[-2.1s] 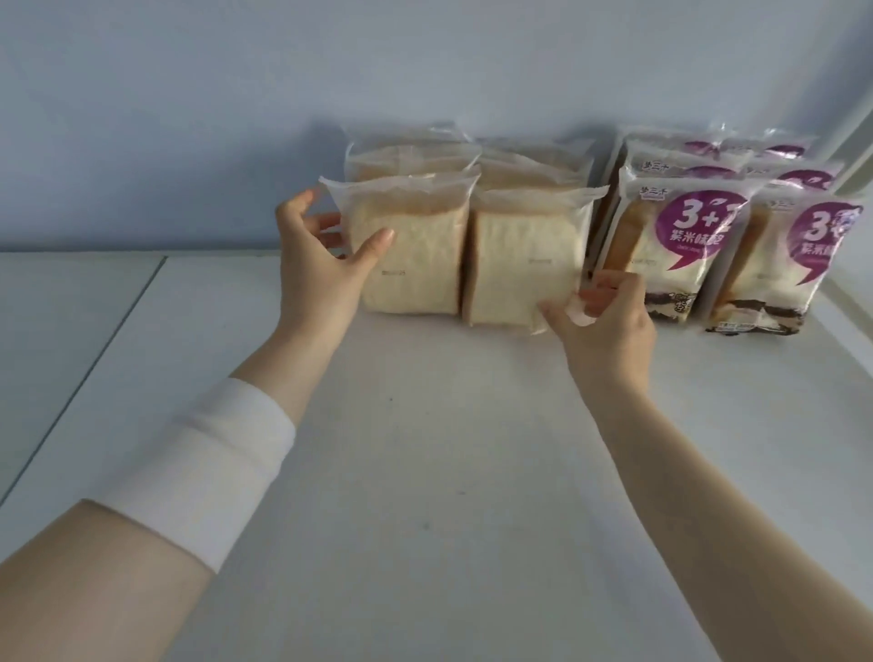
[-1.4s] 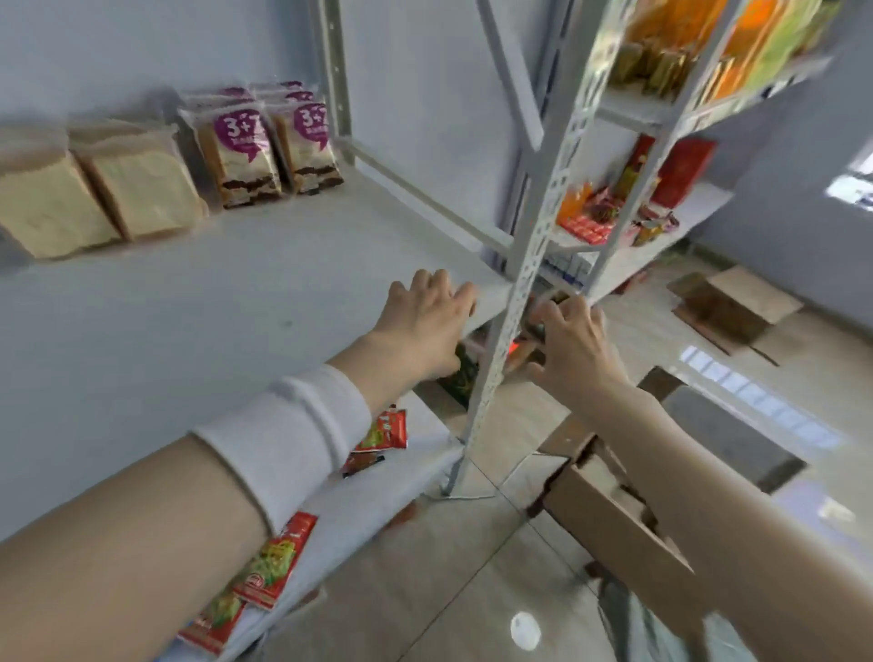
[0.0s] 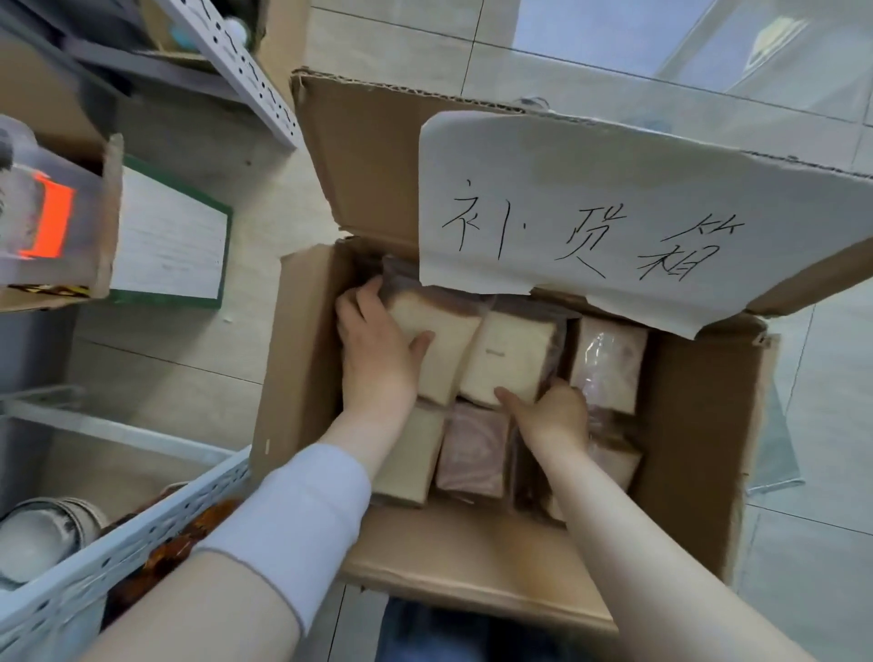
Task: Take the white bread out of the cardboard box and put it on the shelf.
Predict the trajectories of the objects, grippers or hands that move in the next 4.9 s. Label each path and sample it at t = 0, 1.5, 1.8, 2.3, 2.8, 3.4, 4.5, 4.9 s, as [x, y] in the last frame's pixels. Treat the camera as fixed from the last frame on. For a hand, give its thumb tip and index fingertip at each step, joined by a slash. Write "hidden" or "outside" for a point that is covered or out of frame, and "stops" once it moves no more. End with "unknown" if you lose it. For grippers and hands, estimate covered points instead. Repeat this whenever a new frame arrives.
bagged white bread: hidden hidden hidden hidden hidden hidden [419, 338] [448, 352]

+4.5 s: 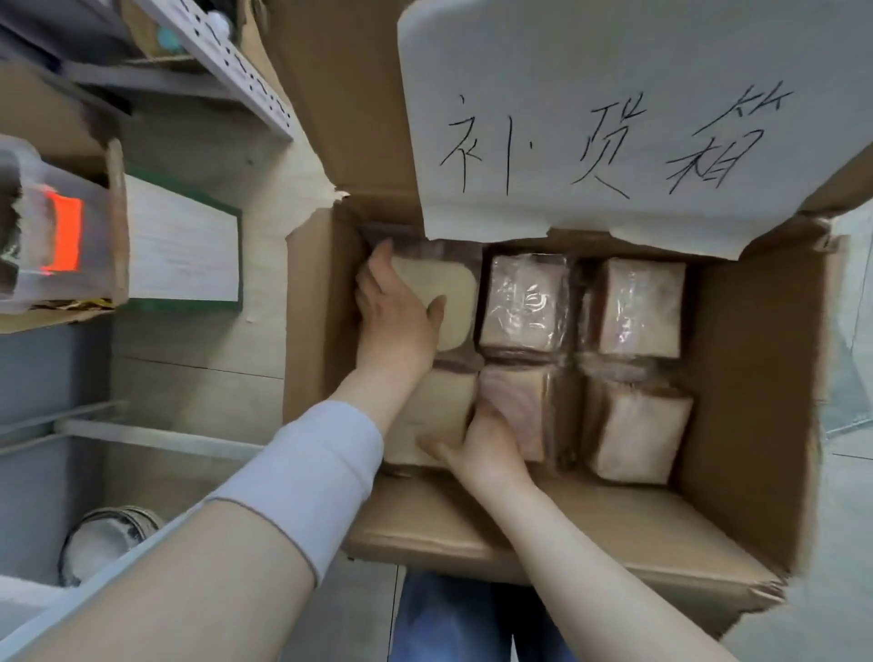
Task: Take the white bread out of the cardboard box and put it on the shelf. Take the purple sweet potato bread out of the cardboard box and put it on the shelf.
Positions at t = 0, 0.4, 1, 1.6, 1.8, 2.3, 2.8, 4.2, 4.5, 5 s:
bagged white bread: [435, 300] [467, 312] [409, 414] hidden hidden hidden hidden hidden hidden hidden
bagged white bread: [430, 415] [456, 424] [589, 471] hidden hidden hidden hidden hidden hidden hidden
bagged purple sweet potato bread: [640, 431] [640, 431] [640, 431] [640, 431] [640, 431] [640, 431] [640, 431] [640, 431] [640, 431] [612, 429]
left hand: [438, 295]/[383, 241] [452, 286]/[403, 244] [394, 389]/[353, 370] unknown
right hand: [420, 432]/[464, 399] [455, 451]/[485, 429] [608, 551]/[630, 501] unknown

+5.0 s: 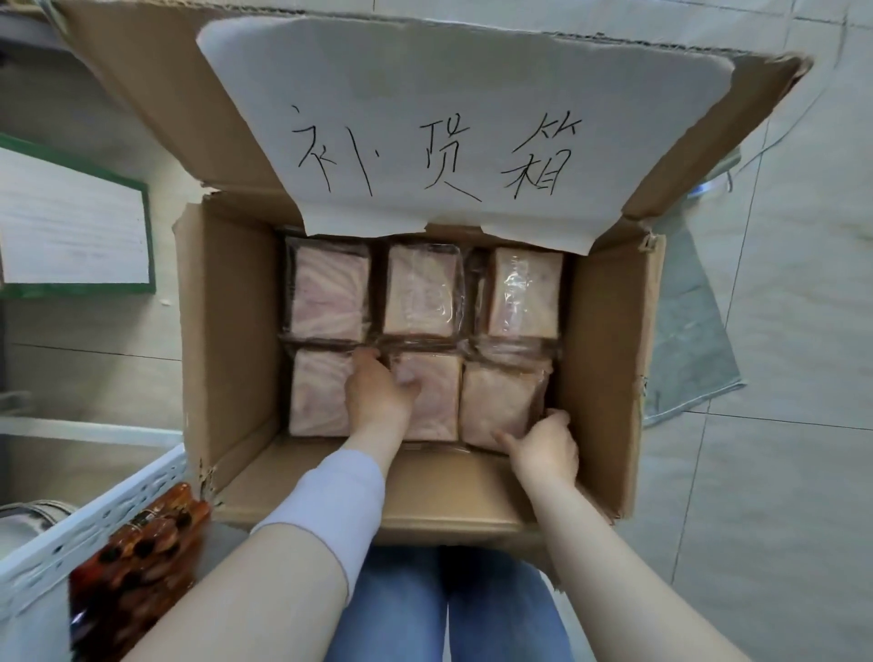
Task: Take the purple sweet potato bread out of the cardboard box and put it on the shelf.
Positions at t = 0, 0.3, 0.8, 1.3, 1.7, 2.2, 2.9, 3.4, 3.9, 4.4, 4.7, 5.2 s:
bagged purple sweet potato bread: [426, 396] [423, 401] outside hidden hidden hidden hidden hidden hidden hidden hidden hidden
bagged purple sweet potato bread: [501, 404] [505, 407] outside hidden hidden hidden hidden hidden hidden hidden hidden hidden
left hand: [417, 373]/[375, 352] [421, 382]/[394, 372] unknown
right hand: [496, 430]/[544, 419] [491, 426]/[528, 419] outside unknown

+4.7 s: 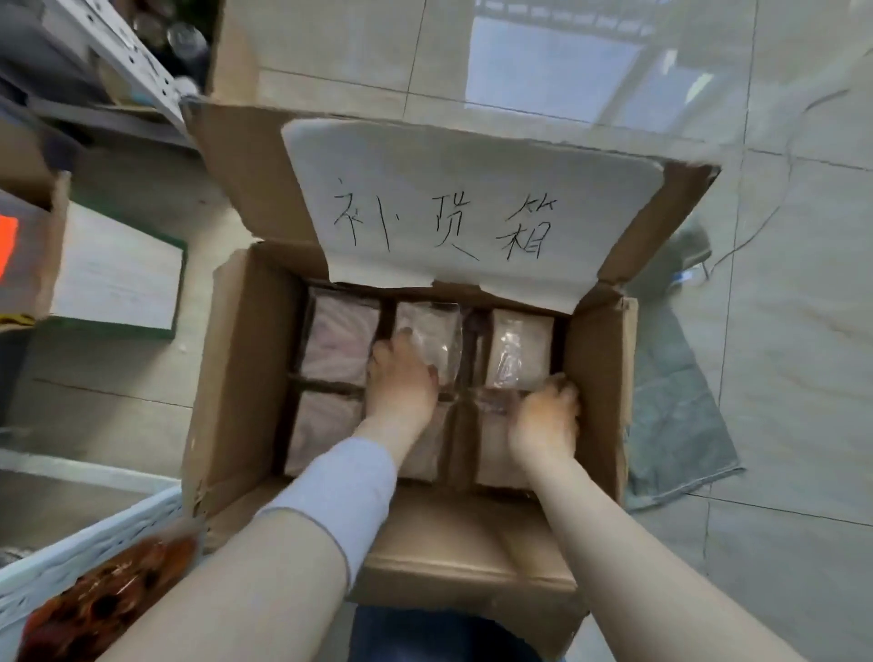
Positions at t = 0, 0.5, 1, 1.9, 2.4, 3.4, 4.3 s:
bagged purple sweet potato bread: [428, 338] [435, 343] [330, 481] hidden hidden hidden hidden
bagged purple sweet potato bread: [520, 348] [505, 352] [518, 500] hidden hidden hidden hidden
left hand: [430, 366]/[404, 330] [434, 342]/[388, 311] [291, 484]/[258, 468] unknown
right hand: [524, 389]/[564, 371] [494, 382]/[540, 373] [527, 563]/[552, 515] unknown

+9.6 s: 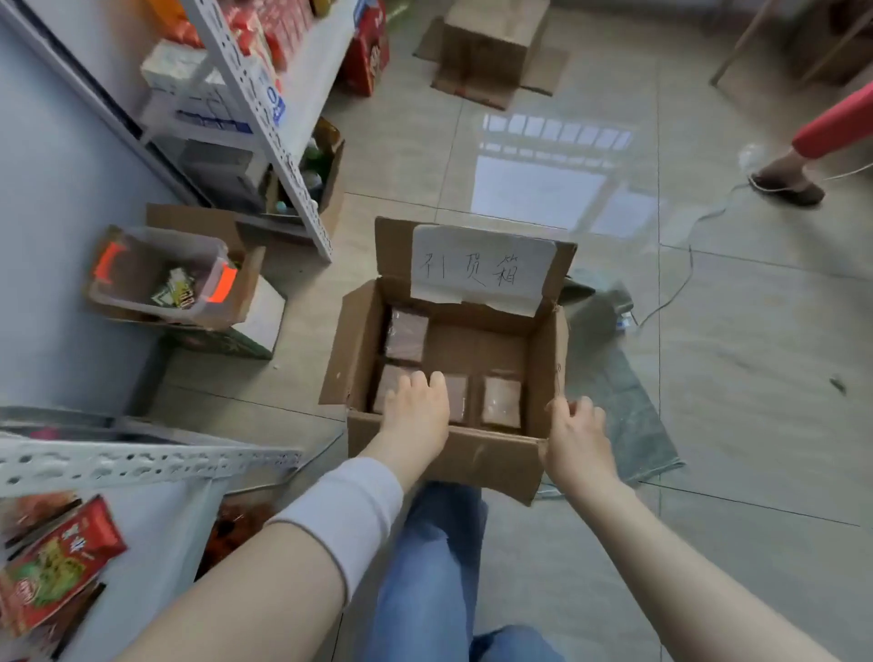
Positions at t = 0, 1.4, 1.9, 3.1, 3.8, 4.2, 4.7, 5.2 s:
bagged purple sweet potato bread: [452, 397] [462, 398] [422, 360] hidden hidden hidden hidden hidden
bagged purple sweet potato bread: [502, 401] [503, 388] [498, 370] hidden hidden hidden hidden hidden
left hand: [436, 415]/[433, 388] [460, 393]/[455, 376] [418, 360]/[395, 346] unknown
right hand: [551, 436]/[551, 412] [499, 396]/[516, 390] [502, 390]/[517, 377] unknown

